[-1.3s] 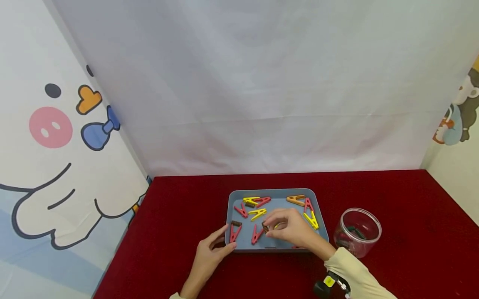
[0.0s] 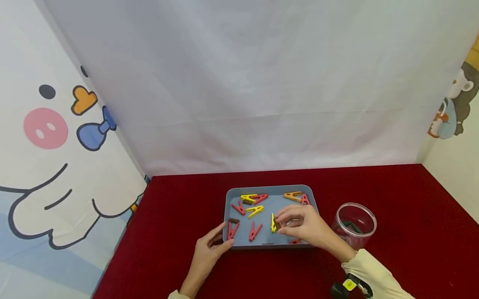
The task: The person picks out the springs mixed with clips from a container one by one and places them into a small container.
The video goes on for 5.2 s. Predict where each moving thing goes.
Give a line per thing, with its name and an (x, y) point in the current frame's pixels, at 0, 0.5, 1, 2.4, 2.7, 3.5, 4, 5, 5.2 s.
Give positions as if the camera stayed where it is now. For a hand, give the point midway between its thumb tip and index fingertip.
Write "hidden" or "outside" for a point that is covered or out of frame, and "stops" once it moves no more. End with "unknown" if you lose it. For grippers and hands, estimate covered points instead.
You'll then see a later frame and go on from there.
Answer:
brown metal spring: (278, 224) (283, 225) (292, 223) (322, 218) (327, 219) (338, 219) (350, 220) (358, 223) hidden
right hand: (273, 222) (279, 221) (288, 221) (317, 216) (322, 216) (333, 217) (342, 217) (347, 220) (348, 218)

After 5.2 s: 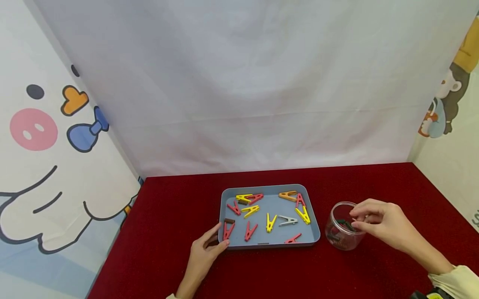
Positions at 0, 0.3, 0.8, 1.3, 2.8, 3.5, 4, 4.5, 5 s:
right hand: (342, 216) (338, 212) (320, 210) (310, 209) (276, 207) (266, 206) (260, 208) (254, 207) (248, 209)

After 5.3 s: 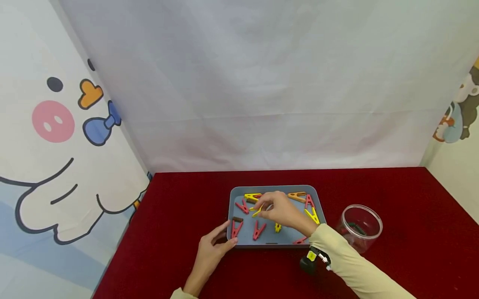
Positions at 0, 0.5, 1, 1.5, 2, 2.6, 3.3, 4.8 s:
brown metal spring: (238, 219) (238, 219) (238, 219) (238, 219) (238, 218) (239, 219) (246, 216) (258, 214)
right hand: (252, 209) (245, 211) (237, 213) (235, 214) (233, 214) (234, 214) (239, 214) (255, 210)

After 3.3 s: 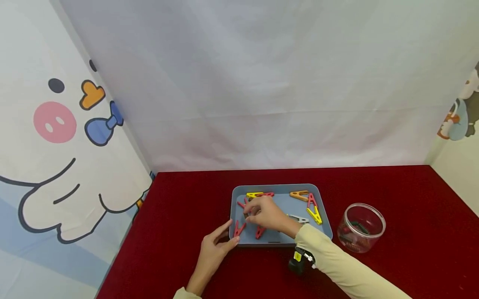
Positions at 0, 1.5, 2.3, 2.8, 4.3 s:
brown metal spring: (248, 215) (260, 213) (269, 212) (277, 213) (303, 213)
right hand: (241, 213) (257, 210) (265, 209) (273, 211) (299, 211)

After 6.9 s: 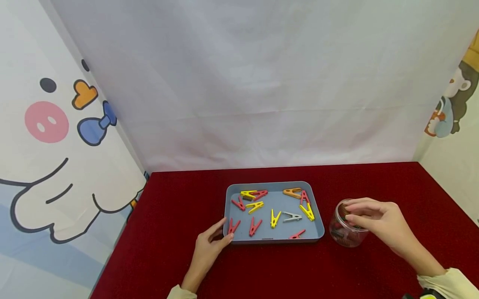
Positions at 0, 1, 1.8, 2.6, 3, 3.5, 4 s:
right hand: (338, 210) (343, 210) (337, 202) (309, 197) (296, 197) (283, 195) (271, 193)

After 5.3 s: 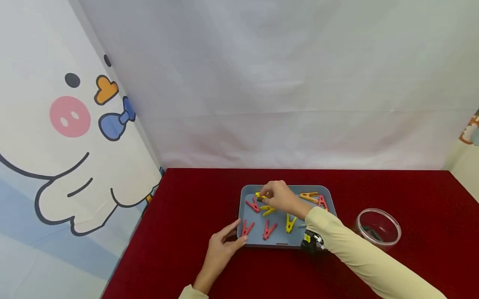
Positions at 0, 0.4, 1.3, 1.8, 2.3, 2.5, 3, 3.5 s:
brown metal spring: (261, 199) (261, 199) (260, 200) (261, 199) (263, 198) (265, 197) (273, 206) (276, 207)
right hand: (258, 195) (257, 197) (254, 198) (253, 200) (256, 199) (258, 198) (266, 202) (271, 204)

